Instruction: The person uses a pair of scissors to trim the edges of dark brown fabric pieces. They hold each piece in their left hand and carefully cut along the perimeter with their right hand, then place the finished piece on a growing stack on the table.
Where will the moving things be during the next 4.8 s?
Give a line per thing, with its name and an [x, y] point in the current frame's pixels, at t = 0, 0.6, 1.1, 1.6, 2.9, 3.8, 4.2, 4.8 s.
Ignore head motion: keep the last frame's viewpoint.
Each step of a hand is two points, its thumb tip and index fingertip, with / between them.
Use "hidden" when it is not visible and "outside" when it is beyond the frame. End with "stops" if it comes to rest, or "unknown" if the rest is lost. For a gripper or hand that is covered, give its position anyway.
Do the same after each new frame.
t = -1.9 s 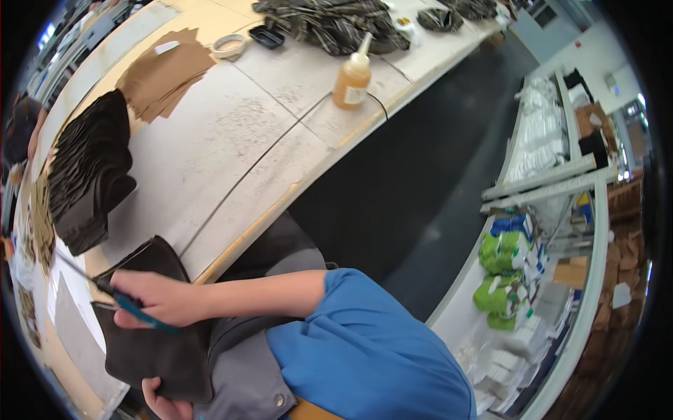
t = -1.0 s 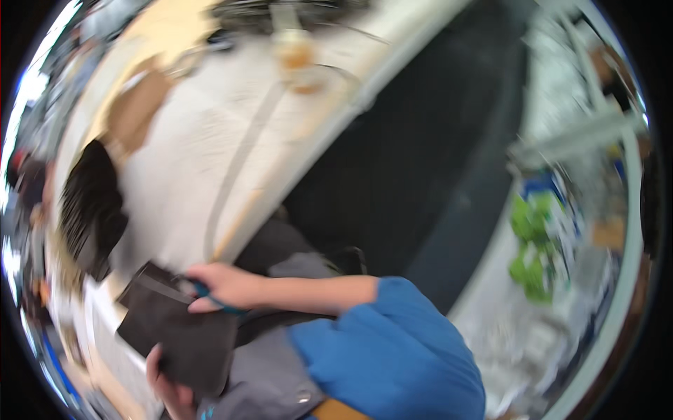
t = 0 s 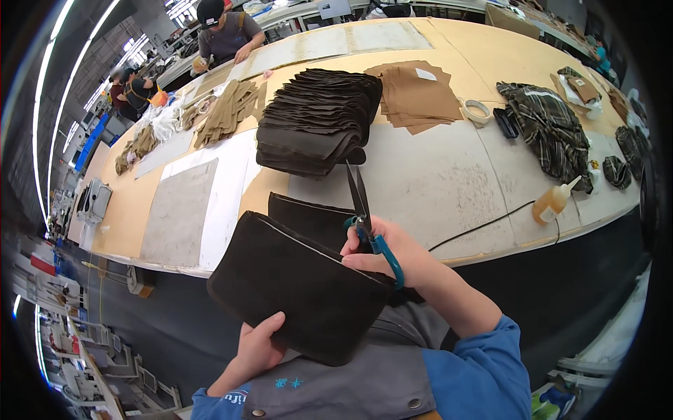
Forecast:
teal-handled scissors: [367, 228] [389, 292] [385, 295] [389, 299] [383, 295] [385, 298] [387, 287] [382, 290]
dark brown fabric piece: [300, 288] [284, 302] [288, 302] [289, 301] [295, 302] [295, 301] stops
left hand: [281, 318]/[282, 289] [262, 329]/[264, 304] [265, 327]/[270, 304] [267, 326]/[272, 304] [273, 327]/[281, 306] [273, 326]/[278, 305] [274, 325]/[278, 304] [278, 325]/[285, 305]
right hand: [344, 262]/[357, 250] [383, 323]/[396, 303] [382, 328]/[407, 303] [385, 331]/[415, 307] [377, 330]/[406, 302] [376, 332]/[406, 307] [377, 322]/[408, 297] [371, 324]/[402, 296]

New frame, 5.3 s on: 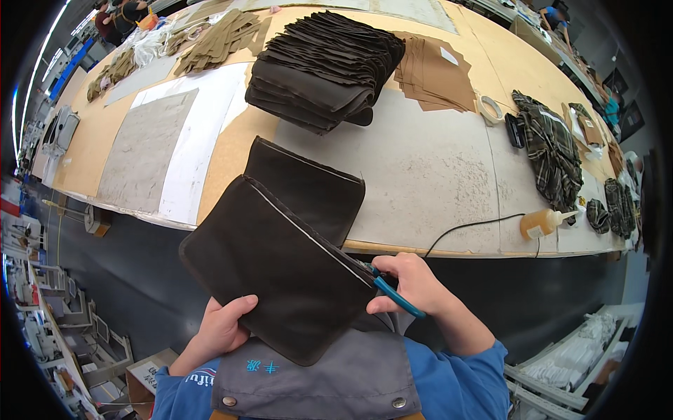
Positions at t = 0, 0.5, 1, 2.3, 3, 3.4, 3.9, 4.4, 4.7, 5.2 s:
teal-handled scissors: [373, 275] [374, 275] [369, 269] [374, 268] [370, 258] [369, 257] [366, 251] [363, 248] [363, 248] [359, 242]
dark brown fabric piece: [277, 270] [277, 270] [278, 271] [282, 268] [285, 265] [285, 266] [287, 266] stops
right hand: [361, 314]/[394, 285] [363, 318]/[394, 288] [355, 307]/[388, 277] [359, 309]/[393, 284] [351, 295]/[382, 266] [352, 295]/[387, 272] [346, 290]/[379, 261] [342, 285]/[382, 261] [342, 286]/[384, 264] [337, 279]/[375, 257]

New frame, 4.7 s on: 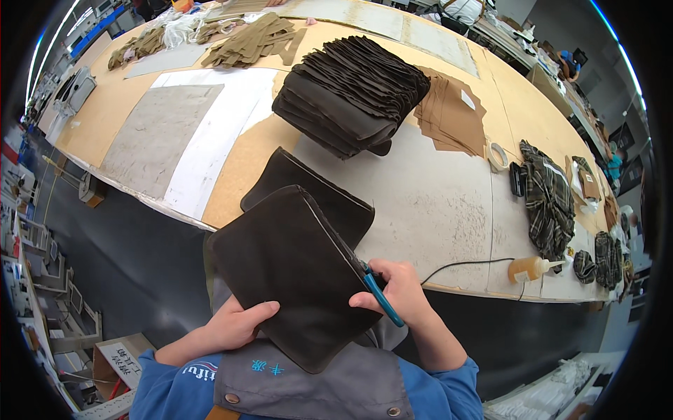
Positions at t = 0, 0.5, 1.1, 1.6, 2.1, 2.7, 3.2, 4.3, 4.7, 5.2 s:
teal-handled scissors: [366, 271] [363, 265] [359, 260] [352, 260] [351, 250] [353, 181] [364, 267] [356, 304] stops
dark brown fabric piece: [293, 278] [295, 279] [295, 277] [290, 276] [281, 278] [256, 268] [251, 273] [241, 290] stops
left hand: [274, 303]/[287, 286] [276, 308]/[284, 283] [276, 306]/[285, 282] [270, 300]/[283, 285] [263, 302]/[276, 284] [235, 299]/[241, 272] [228, 299]/[231, 268] [210, 313]/[217, 285] stops
right hand: [343, 304]/[382, 288] [339, 296]/[375, 281] [335, 290]/[375, 280] [330, 287]/[369, 279] [329, 277]/[360, 272] [327, 211]/[345, 201] [340, 284]/[351, 270] [348, 339]/[364, 308] [350, 338]/[369, 306] [350, 341]/[380, 311]

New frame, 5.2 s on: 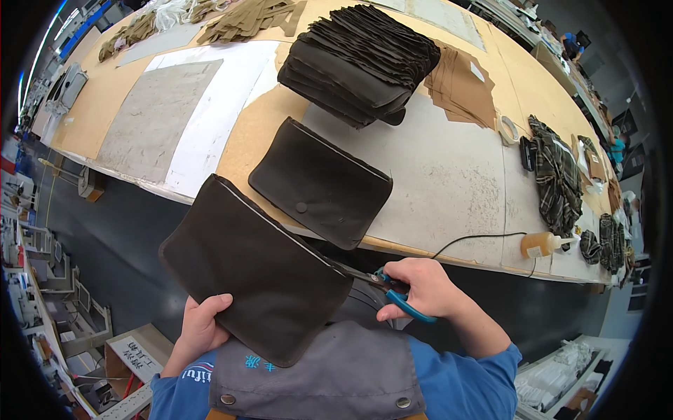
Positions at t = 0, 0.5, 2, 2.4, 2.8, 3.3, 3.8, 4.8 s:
teal-handled scissors: [381, 281] [382, 281] [375, 277] [377, 278] [381, 278] [380, 265] [373, 269] [371, 271]
dark brown fabric piece: [256, 272] [256, 271] hidden [261, 268] [262, 266] [272, 262] stops
right hand: [373, 321]/[401, 288] [374, 321]/[407, 286] [365, 318]/[395, 282] [365, 317]/[400, 287] [369, 317]/[402, 288] [367, 299]/[397, 271] [357, 305]/[393, 273] [354, 305]/[391, 278]

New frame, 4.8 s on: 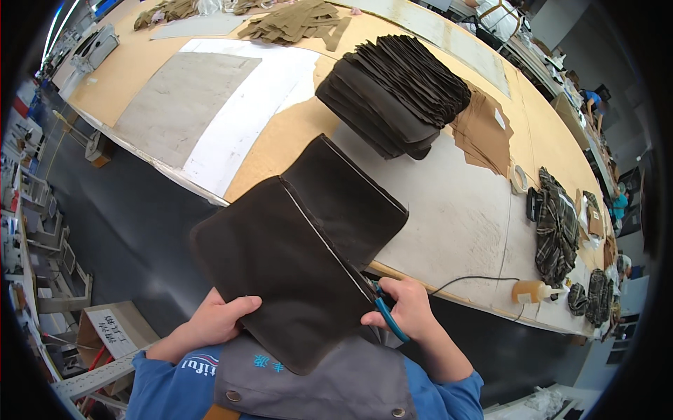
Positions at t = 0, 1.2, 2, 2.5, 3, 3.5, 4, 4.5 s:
teal-handled scissors: [375, 295] [442, 223] [396, 248] [383, 265] [385, 265] [387, 265] [379, 258] [375, 260]
dark brown fabric piece: [284, 273] [313, 278] [307, 317] [303, 315] [296, 313] [293, 312] [297, 312] [299, 309]
left hand: [255, 302]/[262, 275] [178, 227]/[242, 211] [280, 264]/[301, 252] [282, 257]/[302, 246] [283, 256]/[304, 246] [287, 255]/[308, 245] [292, 258]/[311, 247] [293, 258]/[310, 247]
right hand: [355, 324]/[392, 304] [405, 258]/[413, 238] [383, 300]/[404, 238] [383, 314]/[394, 259] [383, 313]/[408, 268] [384, 311]/[412, 271] [376, 310]/[393, 258] [370, 308]/[392, 257]

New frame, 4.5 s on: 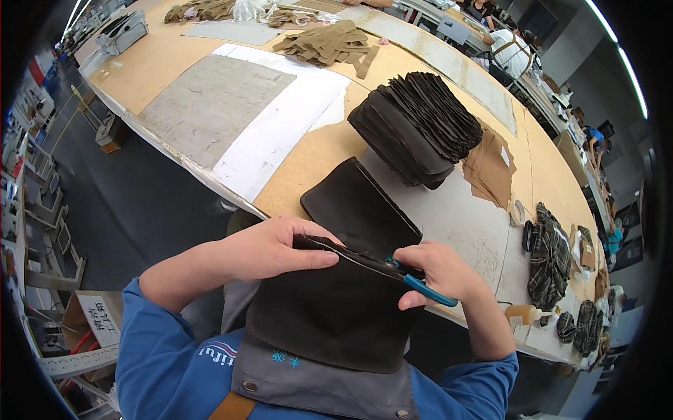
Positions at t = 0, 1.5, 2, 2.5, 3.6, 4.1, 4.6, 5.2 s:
teal-handled scissors: [396, 271] [400, 264] [388, 260] [387, 261] [387, 258] [387, 260] [388, 262] [375, 261]
left hand: [335, 262]/[345, 254] [317, 224]/[348, 244] [326, 257]/[346, 254] [323, 252]/[344, 254] stops
right hand: [392, 311]/[409, 270] [388, 289]/[401, 280] [387, 298]/[400, 257] [384, 303]/[406, 265] [384, 300]/[401, 261] [382, 303]/[412, 266] [382, 303]/[408, 266] [371, 300]/[397, 262]

